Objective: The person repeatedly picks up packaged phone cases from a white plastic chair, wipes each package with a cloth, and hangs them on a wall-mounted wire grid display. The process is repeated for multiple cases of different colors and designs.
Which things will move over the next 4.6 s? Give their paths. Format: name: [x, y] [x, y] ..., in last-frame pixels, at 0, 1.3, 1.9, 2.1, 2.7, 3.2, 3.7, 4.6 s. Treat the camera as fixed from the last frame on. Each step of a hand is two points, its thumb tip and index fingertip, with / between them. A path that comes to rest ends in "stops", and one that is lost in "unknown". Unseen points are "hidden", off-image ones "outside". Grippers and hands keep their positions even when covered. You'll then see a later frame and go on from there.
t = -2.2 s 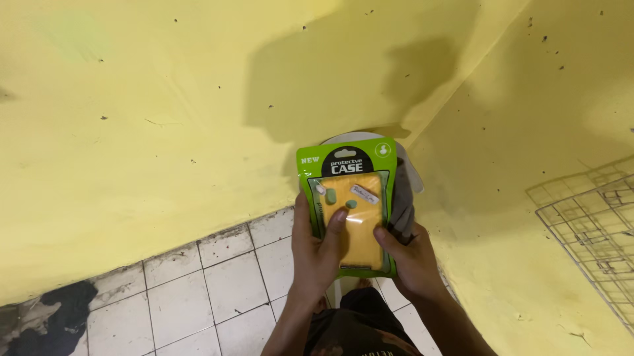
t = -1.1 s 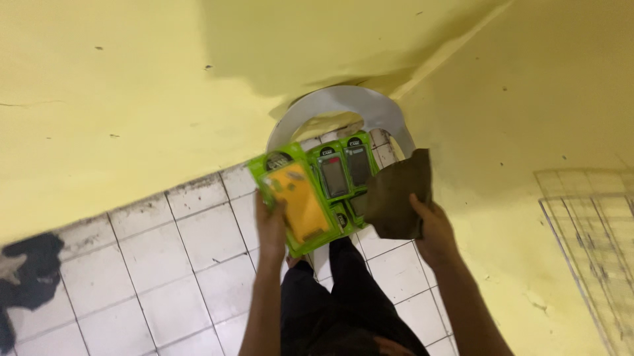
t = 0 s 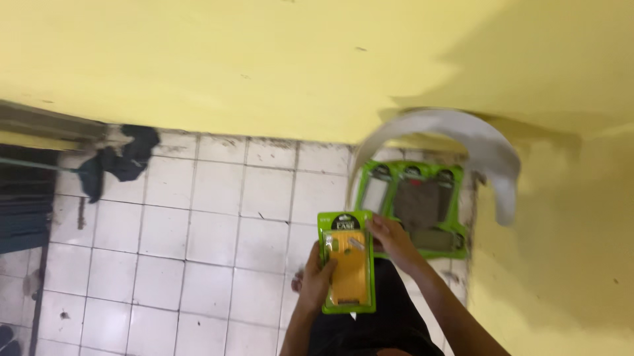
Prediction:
yellow phone case in green package: [347, 262] outside outside hidden hidden hidden hidden hidden
left hand: [335, 259]/[327, 238] outside outside unknown
right hand: [370, 223]/[364, 221] outside outside unknown

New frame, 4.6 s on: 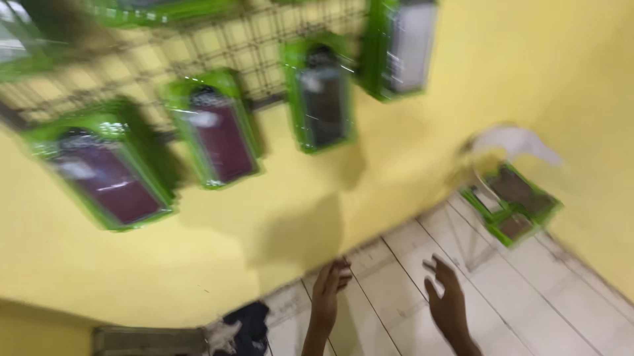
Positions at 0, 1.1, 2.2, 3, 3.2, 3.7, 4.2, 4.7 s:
gray-brown wiping cloth: [515, 188] [515, 188] [560, 179] [562, 107] [564, 127] [561, 125] [600, 78] [623, 115]
clear phone case in green package: [484, 201] [484, 201] [481, 182] [539, 145] [528, 128] [539, 126] [563, 134] [583, 119]
left hand: [334, 271]/[343, 262] [555, 166]/[555, 168] [505, 170]/[488, 169] [555, 127]/[557, 122] [543, 113]/[554, 103] [569, 117]/[552, 112] [580, 112]/[570, 102] [598, 86]/[575, 84]
right hand: [428, 280]/[430, 259] [633, 188]/[632, 180] [575, 163]/[566, 167] [577, 113]/[570, 91] [597, 136]/[574, 119] [589, 139]/[573, 131] [614, 95]/[598, 82] [624, 108]/[605, 110]

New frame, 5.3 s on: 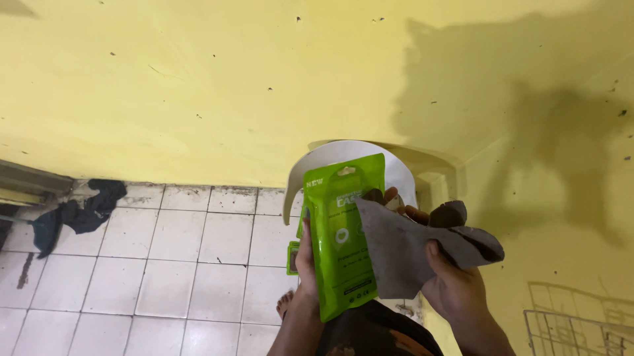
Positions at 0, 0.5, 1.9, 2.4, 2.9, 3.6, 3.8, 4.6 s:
gray-brown wiping cloth: [416, 247] [421, 233] [360, 230] [346, 212] stops
clear phone case in green package: [345, 235] [335, 248] [290, 284] [192, 309] [47, 323] outside outside outside
left hand: [303, 221]/[343, 209] [313, 223]/[325, 200] [271, 272]/[280, 271] [161, 308]/[174, 299] [3, 327]/[4, 315] outside outside outside
right hand: [432, 244]/[416, 217] [452, 219]/[428, 194] [327, 251]/[333, 237] [181, 266]/[183, 270] [14, 299]/[24, 303] outside outside outside

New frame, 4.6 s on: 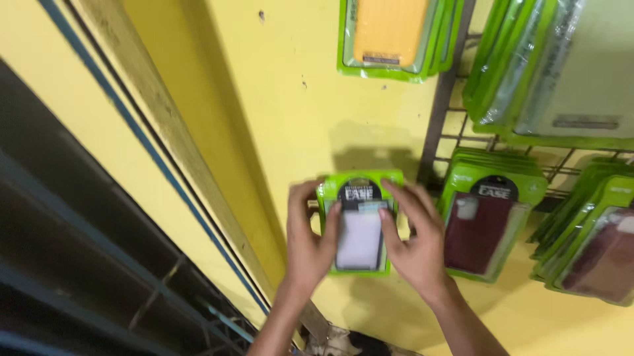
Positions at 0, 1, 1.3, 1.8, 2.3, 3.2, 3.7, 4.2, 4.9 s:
clear phone case in green package: [360, 223] outside outside [347, 2] hidden hidden hidden hidden hidden
left hand: [336, 198]/[319, 174] outside outside [302, 183]/[302, 158] outside outside outside outside outside
right hand: [382, 206]/[385, 176] outside outside [331, 214]/[330, 187] outside unknown

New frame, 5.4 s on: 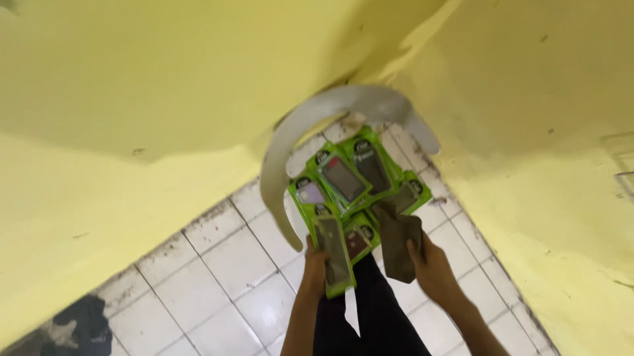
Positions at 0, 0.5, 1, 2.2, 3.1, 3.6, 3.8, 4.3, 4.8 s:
gray-brown wiping cloth: [398, 240] [320, 259] [407, 207] [400, 224] [392, 179] [370, 160] stops
black phone case in green package: [333, 249] [299, 215] [338, 234] [334, 207] [345, 276] outside outside outside outside
left hand: [327, 258]/[316, 234] [251, 258]/[280, 226] [287, 265]/[292, 222] [315, 209]/[273, 203] [327, 279]/[322, 274] outside outside outside outside
right hand: [409, 241]/[410, 228] [286, 336]/[272, 293] [420, 250]/[405, 233] [381, 202]/[381, 207] [402, 196]/[404, 186] outside outside outside outside

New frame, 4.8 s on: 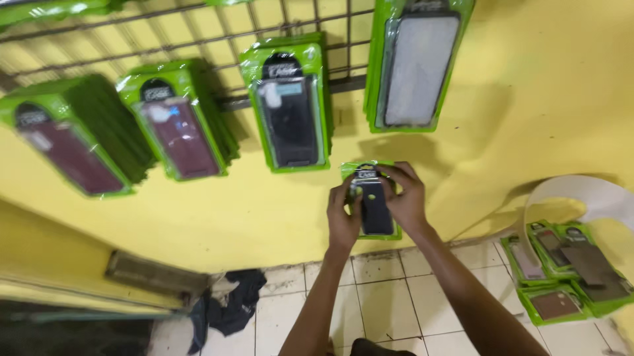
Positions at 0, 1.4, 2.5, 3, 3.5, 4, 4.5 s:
black phone case in green package: [371, 202] [354, 144] [354, 144] [350, 150] [344, 158] [378, 207] [361, 115]
left hand: [358, 198]/[351, 176] [347, 144]/[344, 132] [346, 144]/[343, 125] [349, 158]/[340, 135] [350, 175]/[343, 158] [370, 221]/[357, 181] [343, 142]/[319, 69]
right hand: [382, 184]/[380, 170] [364, 130]/[358, 117] [362, 132]/[365, 112] [361, 142]/[362, 125] [354, 158]/[351, 140] [402, 199]/[411, 175] [389, 126]/[409, 63]

